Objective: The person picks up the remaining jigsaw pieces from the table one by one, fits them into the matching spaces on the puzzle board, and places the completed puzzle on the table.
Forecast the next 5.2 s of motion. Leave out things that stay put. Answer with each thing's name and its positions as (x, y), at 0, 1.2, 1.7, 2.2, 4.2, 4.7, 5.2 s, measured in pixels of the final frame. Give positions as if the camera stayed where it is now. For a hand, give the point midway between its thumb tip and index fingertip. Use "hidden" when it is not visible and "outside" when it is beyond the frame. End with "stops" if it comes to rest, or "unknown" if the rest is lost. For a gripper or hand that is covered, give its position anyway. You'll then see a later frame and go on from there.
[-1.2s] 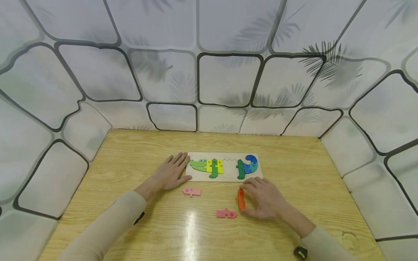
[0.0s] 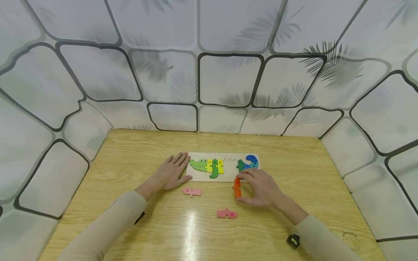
orange puzzle piece: (237, 188) (233, 182) (233, 180) (232, 176) (229, 168) stops
right hand: (237, 188) (232, 182) (232, 179) (232, 176) (228, 167) stops

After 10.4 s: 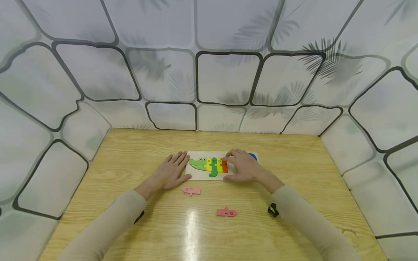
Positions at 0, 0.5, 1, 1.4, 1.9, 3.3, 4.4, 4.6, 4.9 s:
light pink puzzle piece: (192, 191) (192, 191) (192, 191) (192, 191) (192, 191) (192, 191) (198, 191) (198, 191) (202, 190)
right hand: (222, 169) (219, 173) (214, 179) (209, 184) (204, 188) (194, 192) (200, 193) (201, 193) (204, 192)

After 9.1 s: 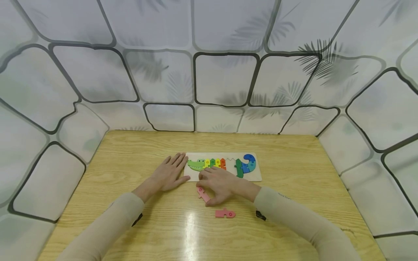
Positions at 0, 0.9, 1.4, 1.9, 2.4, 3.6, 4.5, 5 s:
light pink puzzle piece: (204, 194) (206, 194) (210, 192) (213, 189) (216, 182) (226, 171) (228, 167) (229, 167)
right hand: (200, 195) (204, 194) (206, 192) (210, 188) (214, 182) (225, 171) (226, 167) (227, 166)

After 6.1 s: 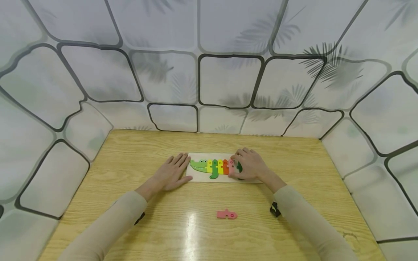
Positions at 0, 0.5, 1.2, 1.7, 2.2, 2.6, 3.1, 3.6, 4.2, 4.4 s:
right hand: (230, 168) (229, 168) (229, 168) (229, 168) (229, 168) (229, 168) (230, 168) (231, 170) (232, 179) (232, 184)

